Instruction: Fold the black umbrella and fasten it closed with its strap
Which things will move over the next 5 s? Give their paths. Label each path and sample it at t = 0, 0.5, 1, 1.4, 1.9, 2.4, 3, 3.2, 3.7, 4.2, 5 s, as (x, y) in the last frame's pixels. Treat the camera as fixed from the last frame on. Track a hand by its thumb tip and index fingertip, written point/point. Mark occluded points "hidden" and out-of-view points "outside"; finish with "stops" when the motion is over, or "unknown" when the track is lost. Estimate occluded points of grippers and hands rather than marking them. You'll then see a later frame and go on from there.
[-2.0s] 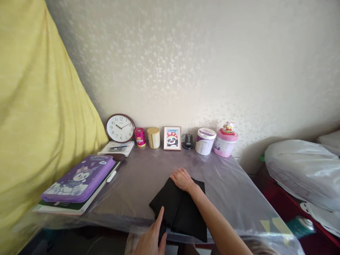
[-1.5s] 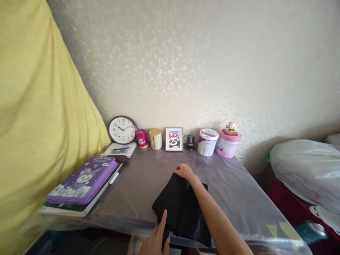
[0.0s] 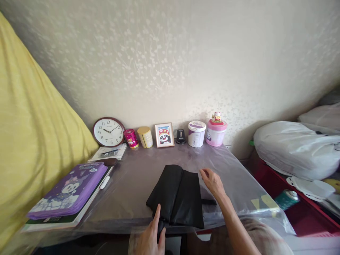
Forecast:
right hand: (201, 170)/(200, 172) (195, 189)/(195, 192) (174, 175)/(173, 171) (165, 178)/(168, 171) (162, 179)/(161, 176) (164, 190)/(160, 190) (170, 169)/(168, 165) (157, 188)/(155, 186) (164, 181)/(161, 180) (172, 171)/(169, 168) (199, 183)/(197, 183)

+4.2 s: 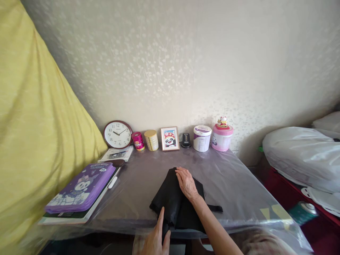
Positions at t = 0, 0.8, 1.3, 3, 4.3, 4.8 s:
black folding umbrella: (175, 199) (178, 200) (178, 199) (175, 198) hidden (186, 205)
right hand: (177, 174)/(174, 171) (204, 188)/(202, 188) (196, 191)/(195, 193) (173, 189)/(168, 187) unknown

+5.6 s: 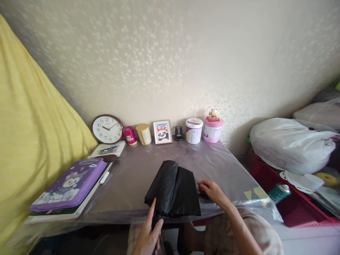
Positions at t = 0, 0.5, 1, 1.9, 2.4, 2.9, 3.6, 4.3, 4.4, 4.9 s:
left hand: (163, 216)/(153, 201) (164, 215)/(153, 200) (163, 214)/(153, 200) (161, 223)/(154, 201) (162, 221)/(159, 196) stops
right hand: (200, 185)/(197, 186) (193, 180)/(192, 180) (182, 175)/(182, 172) (161, 170)/(162, 165) (162, 175)/(158, 171) (169, 171)/(165, 169) (168, 168)/(165, 164) (194, 175)/(192, 175) (194, 174)/(192, 173) (176, 191)/(173, 195)

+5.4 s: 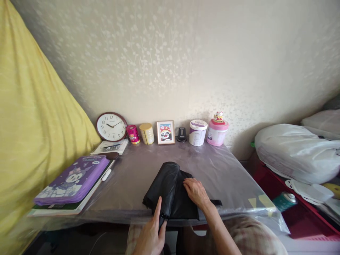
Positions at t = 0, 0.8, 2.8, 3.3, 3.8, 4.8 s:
right hand: (186, 183)/(182, 183) (190, 173)/(191, 174) (165, 175)/(162, 172) (173, 167)/(169, 165) (159, 182)/(156, 181) (185, 178)/(181, 176)

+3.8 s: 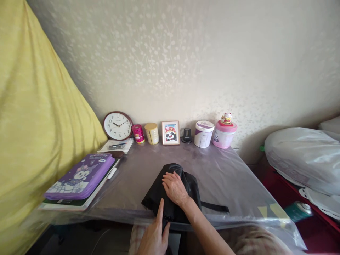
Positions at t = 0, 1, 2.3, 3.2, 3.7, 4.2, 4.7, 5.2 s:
right hand: (163, 183)/(160, 182) (191, 182)/(186, 179) (199, 190)/(195, 188) (188, 174)/(186, 171) (173, 172)/(176, 167) (170, 176)/(172, 168) (172, 191)/(167, 190) (174, 173)/(170, 171)

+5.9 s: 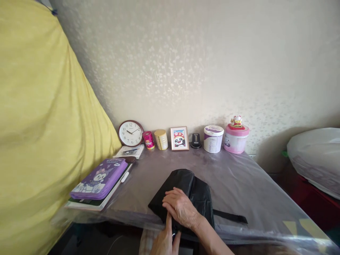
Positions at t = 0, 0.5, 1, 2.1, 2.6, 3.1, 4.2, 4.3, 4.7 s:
right hand: (165, 204)/(162, 206) (205, 185)/(200, 181) (203, 210)/(197, 208) (205, 190)/(205, 195) (194, 179)/(192, 178) (182, 177)/(184, 174) (174, 191)/(174, 191) (174, 193)/(174, 194) (178, 195)/(172, 193)

